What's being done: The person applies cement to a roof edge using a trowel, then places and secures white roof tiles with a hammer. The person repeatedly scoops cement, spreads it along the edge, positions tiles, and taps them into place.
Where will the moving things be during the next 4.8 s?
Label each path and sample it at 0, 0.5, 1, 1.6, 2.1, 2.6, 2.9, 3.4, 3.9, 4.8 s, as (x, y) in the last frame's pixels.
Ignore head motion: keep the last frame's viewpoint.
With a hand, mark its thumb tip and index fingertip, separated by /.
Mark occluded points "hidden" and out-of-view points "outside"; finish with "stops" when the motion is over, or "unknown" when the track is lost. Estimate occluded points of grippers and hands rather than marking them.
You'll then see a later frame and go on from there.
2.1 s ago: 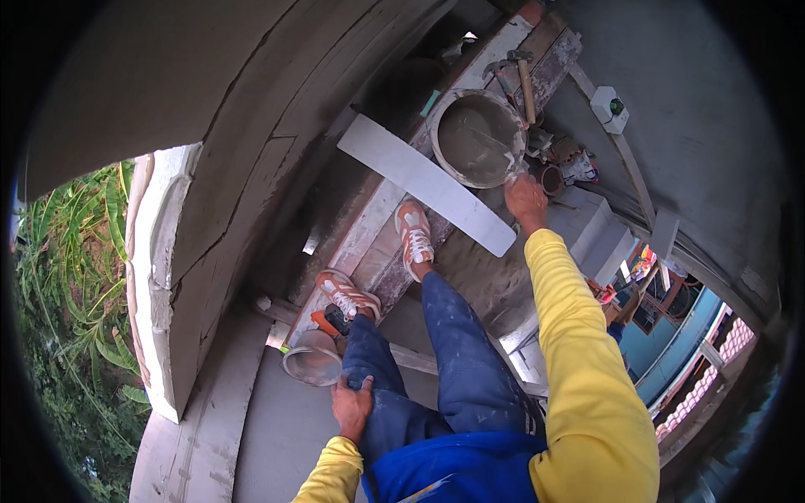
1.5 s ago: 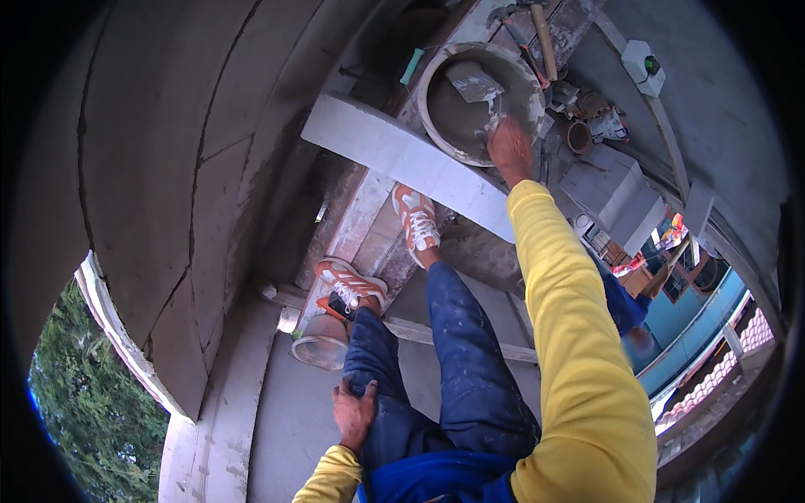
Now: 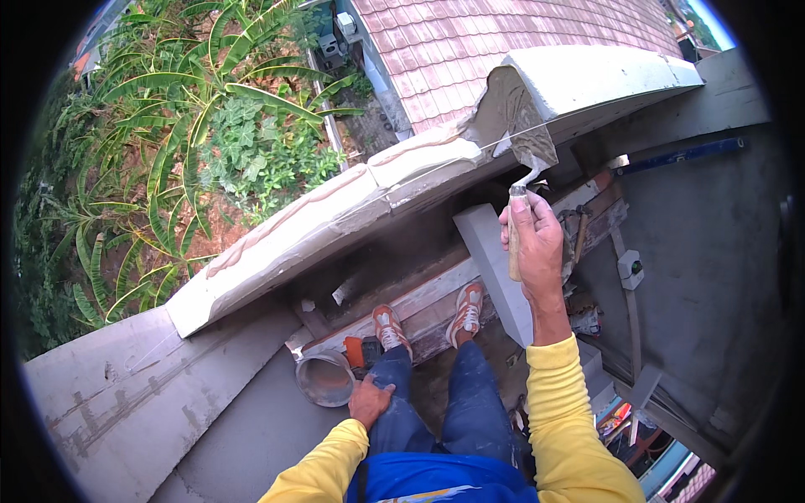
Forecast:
steel trowel with wooden handle: (530, 153) (524, 206) (526, 241) (514, 288) (547, 362) (547, 347) (525, 367) (494, 371) (482, 327) (537, 256)
white lightweight concrete block: (496, 270) (496, 270) (496, 270) (496, 270) (496, 270) (499, 282) (496, 287) (490, 260) (474, 225) (507, 225)
left hand: (394, 387)/(370, 375) (394, 386)/(370, 374) (390, 386)/(367, 373) (383, 381)/(362, 369) (456, 256)/(418, 249) (470, 230)/(478, 215) (483, 228)/(448, 226) (534, 233)/(493, 212) (524, 237)/(479, 199) (512, 264)/(477, 221)
right hand: (515, 202)/(507, 198) (516, 252)/(511, 243) (538, 261)/(555, 247) (522, 312)/(535, 305) (523, 352)/(523, 365) (530, 331)/(523, 340) (518, 349)/(512, 355) (480, 350)/(474, 354) (456, 315)/(453, 319) (540, 263)/(541, 270)

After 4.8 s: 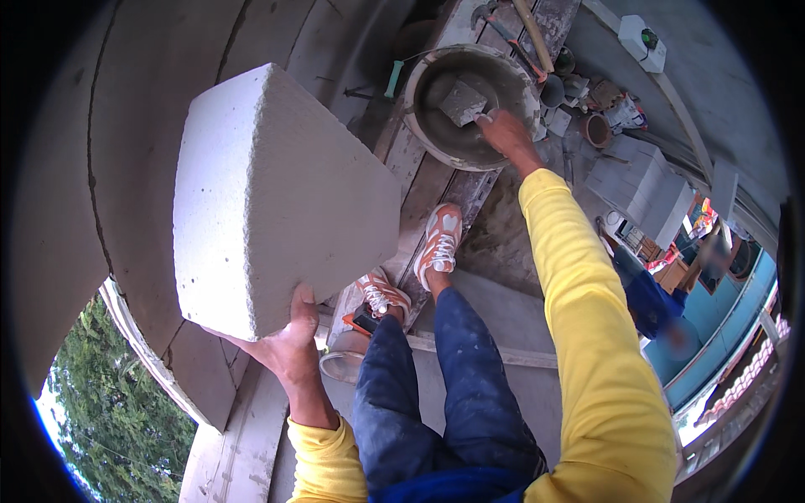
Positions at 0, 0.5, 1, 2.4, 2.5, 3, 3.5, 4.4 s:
steel trowel with wooden handle: (468, 107) (534, 129) (486, 154) (469, 192) (446, 155) (470, 10) (492, 246) (514, 113)
white lightweight concrete block: (279, 201) (307, 160) (325, 159) (309, 176) (303, 179) (298, 220) (249, 189) (266, 199)
left hand: (305, 287)/(218, 277) (369, 247)/(241, 224) (395, 243)/(268, 199) (381, 245)/(256, 194) (377, 259)/(255, 210) (358, 293)/(253, 249) (316, 258)/(217, 220) (294, 281)/(203, 251)
right hand: (476, 118)/(492, 120) (546, 202)/(550, 189) (523, 211)/(538, 188) (565, 313)/(578, 257) (569, 268)/(582, 200) (568, 128)/(588, 105) (510, 299)/(522, 277) (505, 154)/(522, 150)

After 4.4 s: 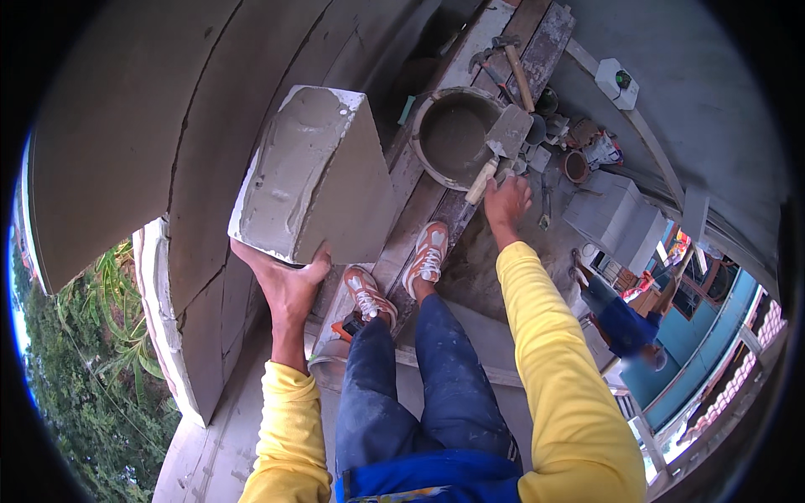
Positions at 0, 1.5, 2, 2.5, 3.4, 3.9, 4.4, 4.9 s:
white lightweight concrete block: (317, 179) (332, 351) outside (119, 478) (136, 408) (136, 398) stops
left hand: (325, 249)/(246, 217) (354, 379)/(290, 338) outside (155, 484)/(107, 476) (181, 436)/(125, 411) (184, 438)/(125, 405) (182, 436)/(125, 406) (177, 427)/(124, 401)
right hand: (490, 176)/(504, 174) (388, 365)/(307, 320) outside unknown

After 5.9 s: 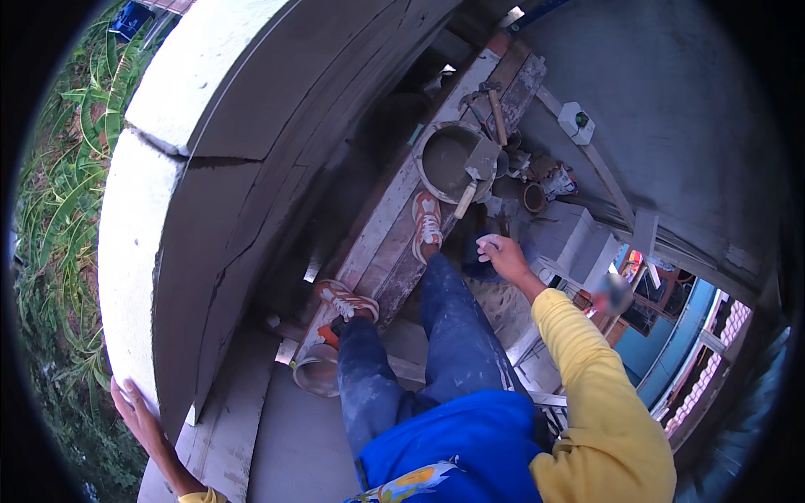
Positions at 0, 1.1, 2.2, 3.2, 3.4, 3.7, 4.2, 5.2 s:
white lightweight concrete block: (163, 270) (157, 361) (167, 278) (169, 344) (160, 346) (156, 336) (148, 330) (158, 337)
small sledgehammer with wooden handle: (496, 109) (515, 113) (174, 418) (171, 232) (113, 211) (63, 370) (124, 414) (63, 395)
left hand: (120, 382)/(114, 374) (109, 404)/(108, 408) (175, 373)/(124, 347) (172, 325)/(124, 323) (146, 323)/(117, 314) (125, 330)/(114, 306) (126, 328)/(113, 306) (128, 325)/(118, 310)
right hand: (481, 243)/(478, 243) (516, 127)/(517, 135) (245, 412)/(218, 362) (203, 286)/(211, 229) (153, 309)/(143, 241) (94, 433)/(72, 405) (134, 441)/(127, 432) (98, 448)/(80, 425)

